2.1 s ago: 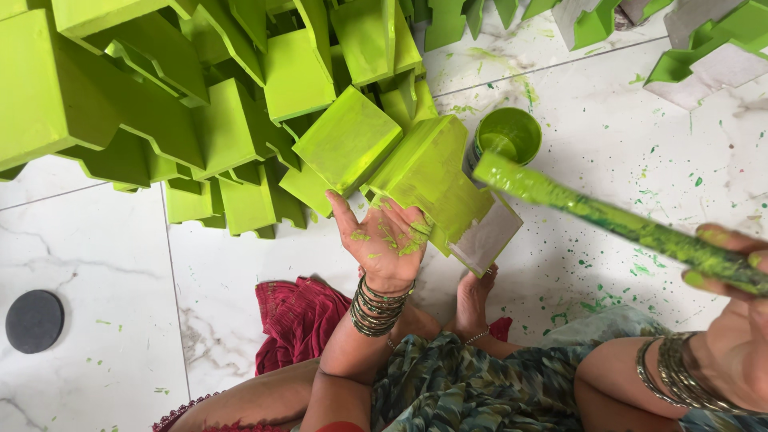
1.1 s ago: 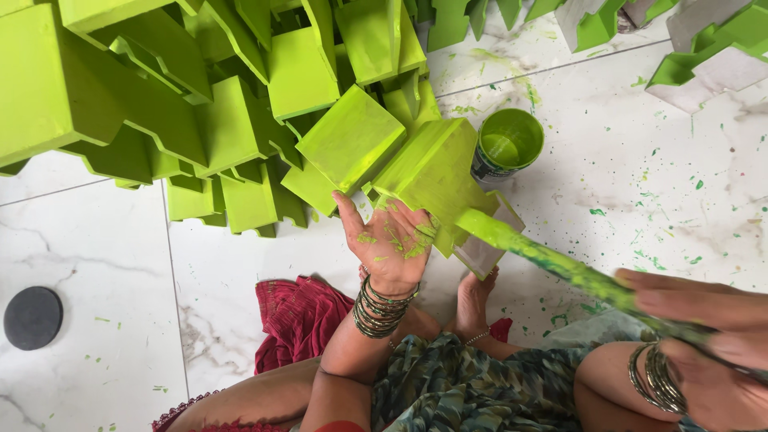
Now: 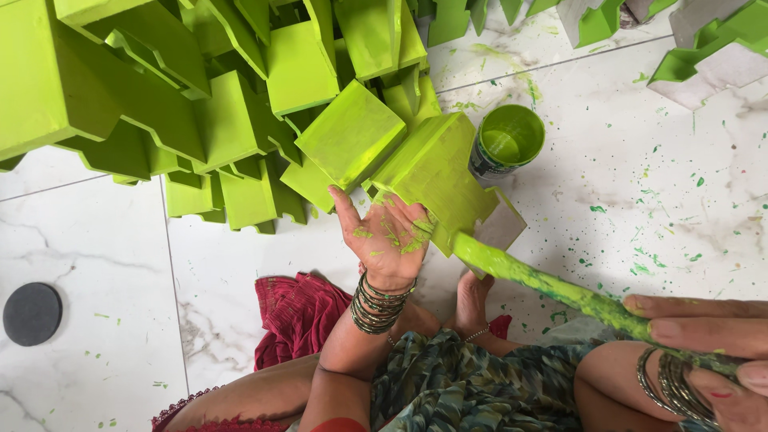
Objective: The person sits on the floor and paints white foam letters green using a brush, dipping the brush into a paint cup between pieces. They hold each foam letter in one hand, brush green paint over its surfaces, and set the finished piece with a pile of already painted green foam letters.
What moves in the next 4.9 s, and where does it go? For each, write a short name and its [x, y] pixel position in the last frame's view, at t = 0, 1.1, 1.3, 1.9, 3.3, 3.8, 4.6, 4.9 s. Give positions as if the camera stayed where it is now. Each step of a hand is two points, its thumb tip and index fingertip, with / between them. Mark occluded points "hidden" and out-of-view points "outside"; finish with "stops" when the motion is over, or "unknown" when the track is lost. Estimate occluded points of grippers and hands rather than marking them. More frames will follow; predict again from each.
paintbrush: [600, 307] [624, 247] [623, 183] [557, 123] [628, 218] [613, 287] [600, 302] [618, 318]
green foam letter: [446, 187] [443, 189] [441, 186] [450, 197] [429, 191] [430, 190] [426, 189] [418, 185]
left hand: [328, 192]/[389, 190] [321, 197]/[379, 177] [332, 200]/[392, 199] [352, 205]/[383, 241] [298, 218]/[365, 177] [300, 218]/[370, 177] [296, 219]/[366, 172] [295, 222]/[362, 170]
right hand: [677, 360]/[664, 340] [681, 264]/[661, 239] [660, 175]/[677, 175] [552, 115]/[558, 101] outside/[755, 235] [747, 309]/[714, 292] [750, 370]/[732, 323] [749, 365]/[729, 322]

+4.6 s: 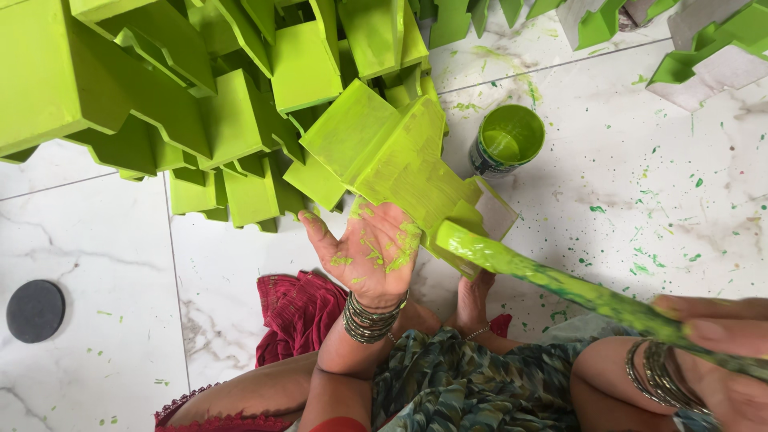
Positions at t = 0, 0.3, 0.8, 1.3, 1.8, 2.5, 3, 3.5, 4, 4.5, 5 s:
paintbrush: [600, 301] [617, 317] [610, 335] [617, 294] [610, 258] [632, 253] [639, 264] [634, 261] [626, 308] [621, 297] [639, 327]
left hand: [299, 216]/[368, 171] [298, 219]/[364, 168] [293, 218]/[365, 168] [294, 226]/[356, 179] [286, 222]/[361, 175] [292, 225]/[362, 176] [287, 228]/[354, 166] [280, 230]/[348, 170] [282, 228]/[350, 171] [288, 229]/[363, 168] [293, 229]/[377, 173]
right hand: [748, 368]/[731, 322] [747, 362]/[727, 320] [744, 361]/[721, 323] [757, 352]/[731, 320] [743, 335]/[733, 319] outside/[753, 289] outside/[755, 304] outside/[748, 314] outside/[747, 330] [754, 361]/[735, 323] [758, 377]/[739, 334]

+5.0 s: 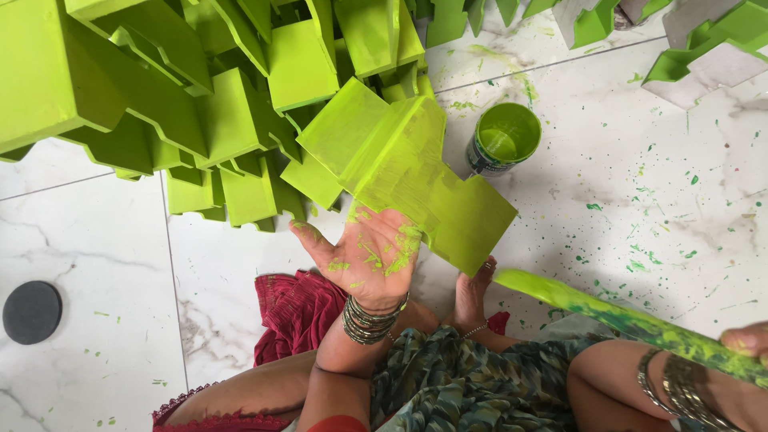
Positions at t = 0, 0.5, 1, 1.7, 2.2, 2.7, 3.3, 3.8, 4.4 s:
paintbrush: [636, 324] [628, 324] [616, 335] [611, 255] [630, 256] [635, 272] [616, 296] [611, 297] [592, 284]
left hand: [291, 228]/[374, 172] [298, 229]/[382, 174] [298, 230]/[374, 174] [298, 230]/[377, 174] [289, 231]/[380, 186] [287, 230]/[371, 181] [303, 229]/[386, 185] [319, 233]/[392, 194] [315, 233]/[396, 180]
right hand: [753, 372]/[734, 329] [745, 378]/[723, 333] [735, 372]/[733, 341] outside/[749, 337] outside/[754, 321] outside/[749, 309] [767, 373]/[726, 332] outside/[728, 342] [748, 399]/[717, 345]

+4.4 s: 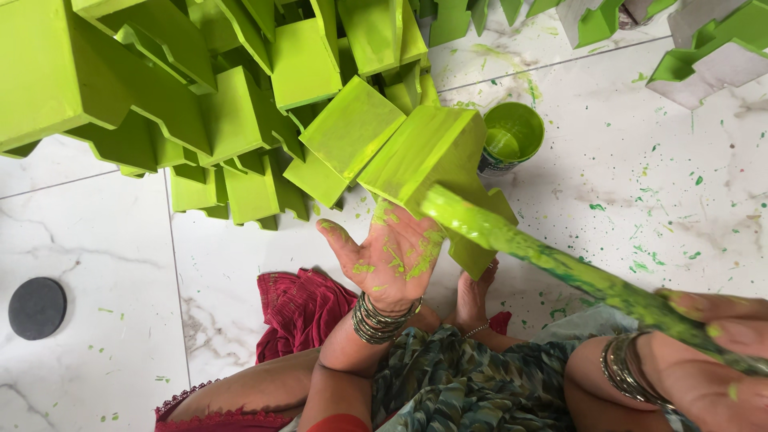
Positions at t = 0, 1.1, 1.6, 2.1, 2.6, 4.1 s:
paintbrush: [594, 284] [601, 256] [618, 234] [635, 212] [636, 200] [671, 48]
green foam letter: [438, 182] [430, 178] [432, 171] [438, 173] [439, 174] [306, 149]
left hand: [318, 231]/[398, 179] [309, 223]/[386, 179] [297, 219]/[368, 237] [308, 211]/[384, 193] [308, 208]/[389, 163] [129, 163]/[261, 112]
right hand: [751, 400]/[720, 346] [751, 347]/[724, 313] unknown

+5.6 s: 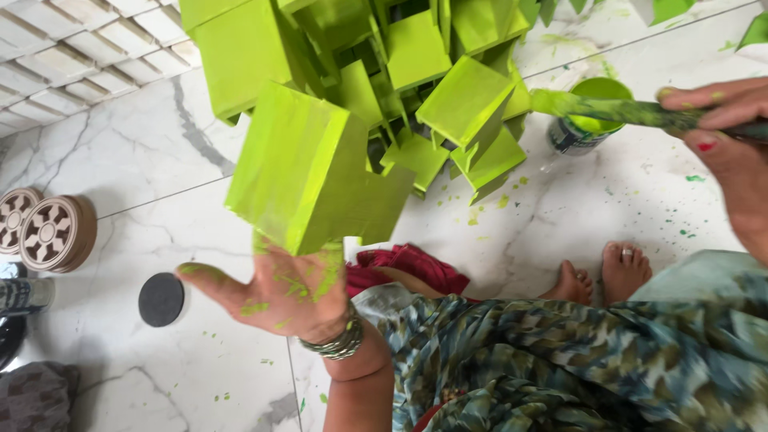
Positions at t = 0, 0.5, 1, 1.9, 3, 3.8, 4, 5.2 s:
paintbrush: [648, 115] [685, 136] [686, 110] [679, 101] [703, 103] [628, 124] stops
green foam letter: [312, 170] [372, 215] [408, 227] [439, 218] [435, 213] stops
left hand: [183, 276]/[269, 180] [302, 307]/[331, 243] [360, 261]/[378, 227] [378, 219]/[419, 198] [368, 204]/[415, 191] [350, 207]/[385, 208] [341, 207]/[367, 204] [393, 247]/[381, 203]
right hand: [697, 127]/[706, 128] [703, 154]/[713, 154] [733, 99]/[735, 100] [720, 82]/[731, 76] [716, 71]/[737, 73] [627, 120]/[662, 76] unknown

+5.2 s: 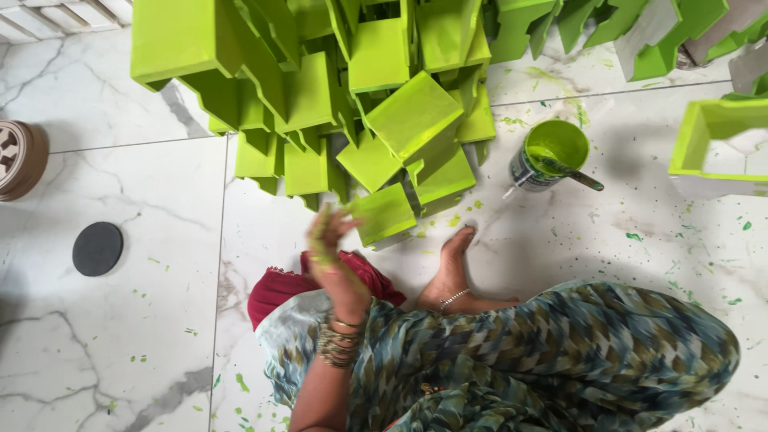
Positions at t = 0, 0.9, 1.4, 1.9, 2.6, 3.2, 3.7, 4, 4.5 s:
paintbrush: [569, 172] [569, 172] [569, 172] [569, 172] [569, 172] [569, 172] [569, 172] [588, 145] [585, 125]
white and green foam letter: [726, 146] [508, 221] [504, 194] [477, 217] [460, 239] [474, 231] [427, 226] [384, 223] [408, 236]
left hand: [320, 244]/[327, 198] [391, 221]/[438, 192] [414, 223]/[471, 200] [383, 255]/[412, 223] [377, 273]/[433, 238] [382, 247]/[444, 224] [325, 253]/[394, 219] [284, 273]/[360, 221] [305, 257]/[381, 224]
right hand: [723, 239]/[706, 229] [594, 185]/[593, 175] [572, 176]/[573, 154] [522, 191]/[521, 178] [719, 174]/[759, 164] [692, 145]/[693, 122] [606, 124]/[619, 109] [581, 92]/[612, 80] [565, 99]/[563, 86]

